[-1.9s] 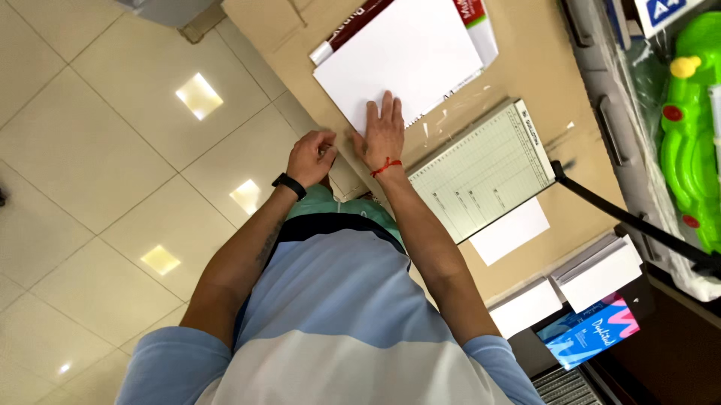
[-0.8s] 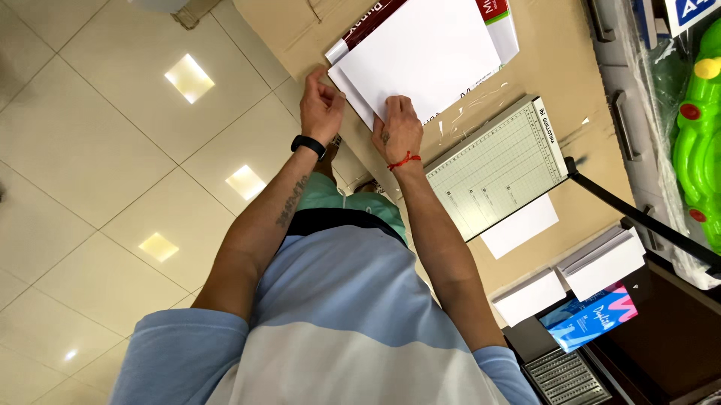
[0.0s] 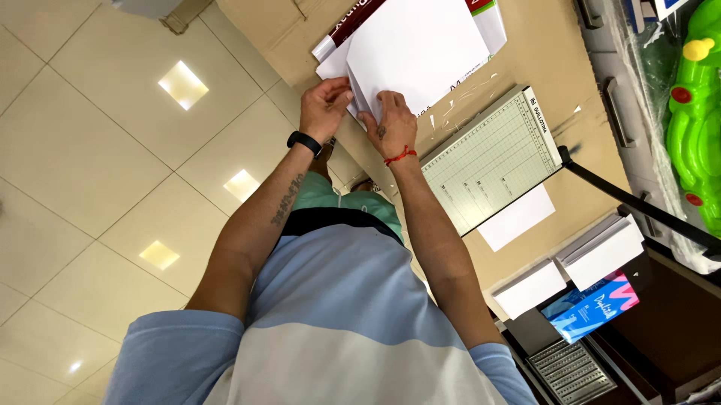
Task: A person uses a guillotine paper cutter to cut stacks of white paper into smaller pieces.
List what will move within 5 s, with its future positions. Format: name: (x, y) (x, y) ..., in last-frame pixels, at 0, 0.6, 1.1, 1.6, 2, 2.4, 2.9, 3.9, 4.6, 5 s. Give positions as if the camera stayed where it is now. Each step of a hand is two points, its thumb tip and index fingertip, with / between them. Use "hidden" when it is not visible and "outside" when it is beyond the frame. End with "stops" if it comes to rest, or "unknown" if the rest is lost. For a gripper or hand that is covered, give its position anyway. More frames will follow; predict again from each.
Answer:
white paper sheets: (415, 49) (413, 49) (412, 46) (414, 49) (418, 65) (418, 144) (508, 210) (523, 203) stops
left hand: (350, 92)/(350, 81) (353, 97)/(354, 90) (351, 95)/(354, 89) (371, 96)/(364, 84) (352, 76)/(350, 75) (377, 98)/(374, 98) (498, 171)/(534, 148) (515, 190)/(534, 165) stops
right hand: (360, 113)/(378, 97) (367, 108)/(377, 91) (361, 107)/(376, 91) (362, 129)/(376, 100) (433, 114)/(452, 104) (467, 185)/(472, 178) (521, 242)/(521, 243) (537, 231)/(535, 230) stops

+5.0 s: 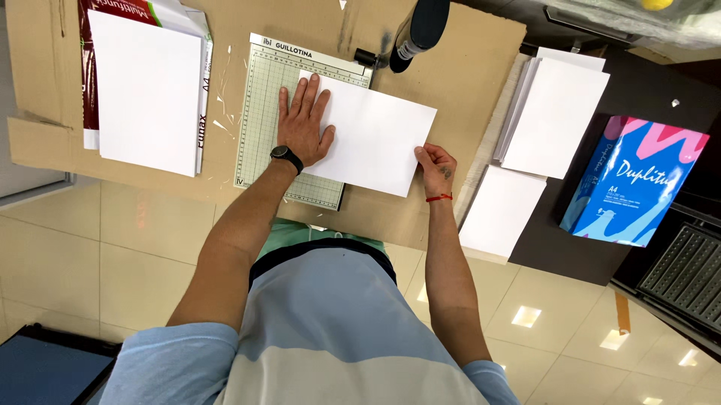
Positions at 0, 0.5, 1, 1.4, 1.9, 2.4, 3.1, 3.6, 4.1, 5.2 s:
black guillotine blade lever: (410, 43) (410, 43) (410, 43) (426, 14) (357, 162) (363, 149) (421, 45) stops
white paper sheets: (359, 133) (357, 134) (357, 134) (358, 135) (355, 132) (327, 119) (335, 125) (339, 126) (395, 142) (385, 142)
left hand: (332, 127)/(327, 89) (334, 126)/(333, 92) (337, 126)/(346, 95) (349, 140)/(355, 101) (345, 144)/(353, 107) (348, 151)/(354, 110) (355, 147)/(361, 102) (362, 150)/(365, 106) (398, 169)/(402, 131) (197, 189)/(205, 182)
right hand: (417, 146)/(418, 144) (415, 148)/(417, 145) (425, 156)/(429, 155) (362, 21)/outside (323, 246)/(335, 250) (326, 236)/(341, 238) (412, 133)/(373, 114) (369, 165)/(375, 158) (407, 178)/(406, 180) (211, 173)/(212, 167)

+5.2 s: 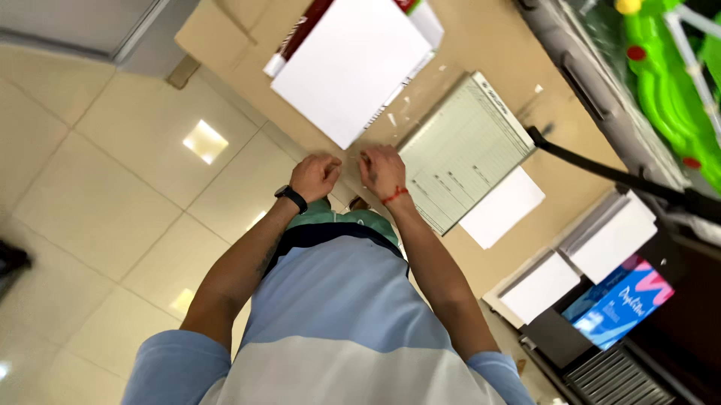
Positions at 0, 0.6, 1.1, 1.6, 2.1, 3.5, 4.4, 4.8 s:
white paper sheets: (351, 70) (350, 59) (352, 55) (355, 51) (356, 53) (357, 51) (353, 51) (349, 51)
left hand: (339, 167)/(343, 163) (302, 127)/(293, 114) (304, 109)/(305, 96) (285, 101)/(284, 83) (277, 97)/(271, 77) (308, 102)/(305, 86) (306, 101)/(288, 81) (323, 109)/(300, 82)
right hand: (358, 160)/(360, 155) (330, 132)/(336, 104) (327, 126)/(336, 117) (322, 113)/(330, 99) (318, 104)/(336, 101) (320, 98)/(334, 93) (313, 105)/(335, 91) (322, 115)/(342, 92)

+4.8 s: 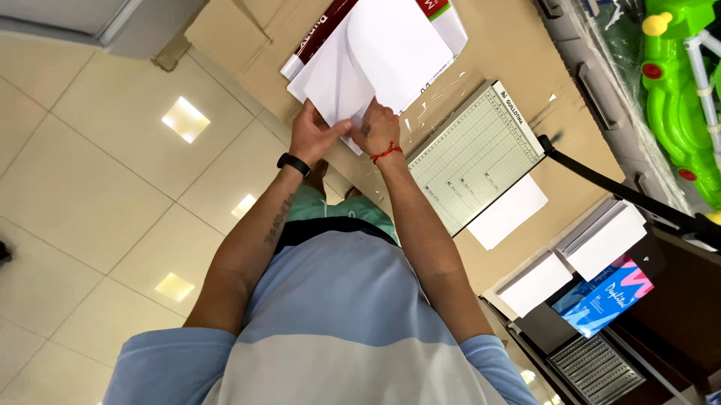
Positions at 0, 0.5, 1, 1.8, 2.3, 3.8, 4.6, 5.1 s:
black guillotine blade lever: (640, 200) (640, 200) (640, 200) (640, 200) (640, 200) (640, 200) (640, 200) outside
white paper sheets: (377, 61) (378, 63) (387, 100) (494, 200) (503, 195) (501, 191) (519, 198) (521, 198)
left hand: (351, 122)/(326, 92) (329, 99)/(327, 93) (329, 92)/(330, 96) (484, 167)/(510, 136) (504, 184)/(519, 161) (504, 184)/(516, 158) (513, 187)/(532, 167) (517, 200)/(536, 175)
right hand: (346, 125)/(367, 102) (350, 135)/(364, 105) (446, 162)/(477, 143) (503, 229)/(502, 232) (515, 222)/(513, 222) (512, 219)/(508, 219) (536, 240)/(532, 242) outside

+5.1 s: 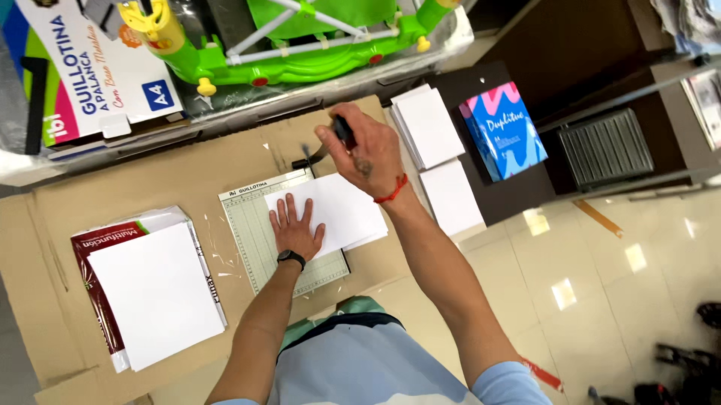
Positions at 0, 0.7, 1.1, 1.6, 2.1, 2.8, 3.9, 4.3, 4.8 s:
black guillotine blade lever: (336, 135) (334, 221) (332, 217) (346, 195) (317, 121) stops
white paper sheets: (326, 216) (322, 211) (299, 217) (306, 217) (307, 218) (353, 205) hidden hidden hidden
small stack of cut white paper: (351, 192) (351, 192) (351, 192) (351, 192) (351, 192) (366, 196) (374, 249) (282, 240) (276, 236)
left hand: (324, 222)/(311, 197) (328, 228)/(316, 200) (327, 229)/(314, 200) (328, 226)/(313, 196) (333, 223)/(316, 192) (352, 204)/(346, 171) (342, 251)/(341, 241) (259, 243)/(256, 234) (250, 245)/(250, 237)
right hand: (324, 136)/(336, 118) (357, 302)/(366, 299) (353, 301)/(362, 300) (380, 205)/(345, 228) (336, 184)/(333, 187) (380, 222)/(386, 223) (394, 258)/(397, 252) (308, 236)/(307, 224) (306, 234)/(303, 226)

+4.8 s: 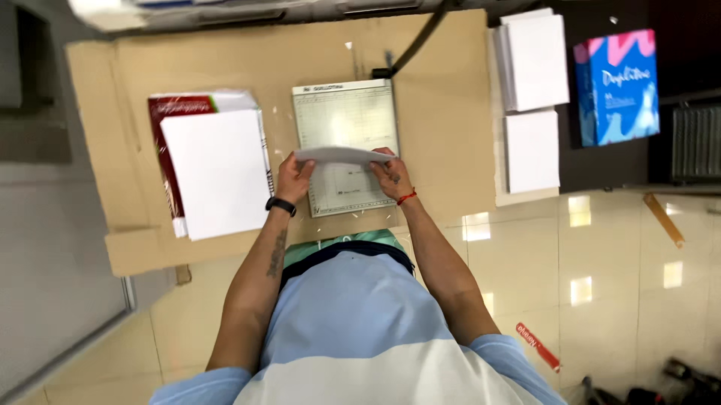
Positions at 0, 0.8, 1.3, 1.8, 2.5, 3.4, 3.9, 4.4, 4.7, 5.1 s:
small stack of cut white paper: (344, 155) (540, 172) (532, 155) stops
white paper sheets: (217, 173) (217, 173) (217, 173) (217, 173) (217, 173) (217, 173) (215, 162) (225, 159) stops
left hand: (314, 159)/(315, 151) (370, 174)/(373, 170) (375, 172)/(376, 170) (369, 175)/(369, 173) (310, 238)/(310, 232) (213, 241)/(188, 232) (209, 242)/(197, 225) (205, 248)/(190, 237) (204, 236)/(191, 234) (205, 240)/(190, 238)
right hand: (369, 162)/(368, 153) (530, 199)/(534, 198) (531, 182)/(530, 184) (524, 191)/(532, 199) (297, 203)/(316, 205) (242, 228)/(223, 202) (219, 231)/(215, 207) (218, 228)/(222, 203) (225, 235)/(221, 203) (226, 234)/(223, 204)

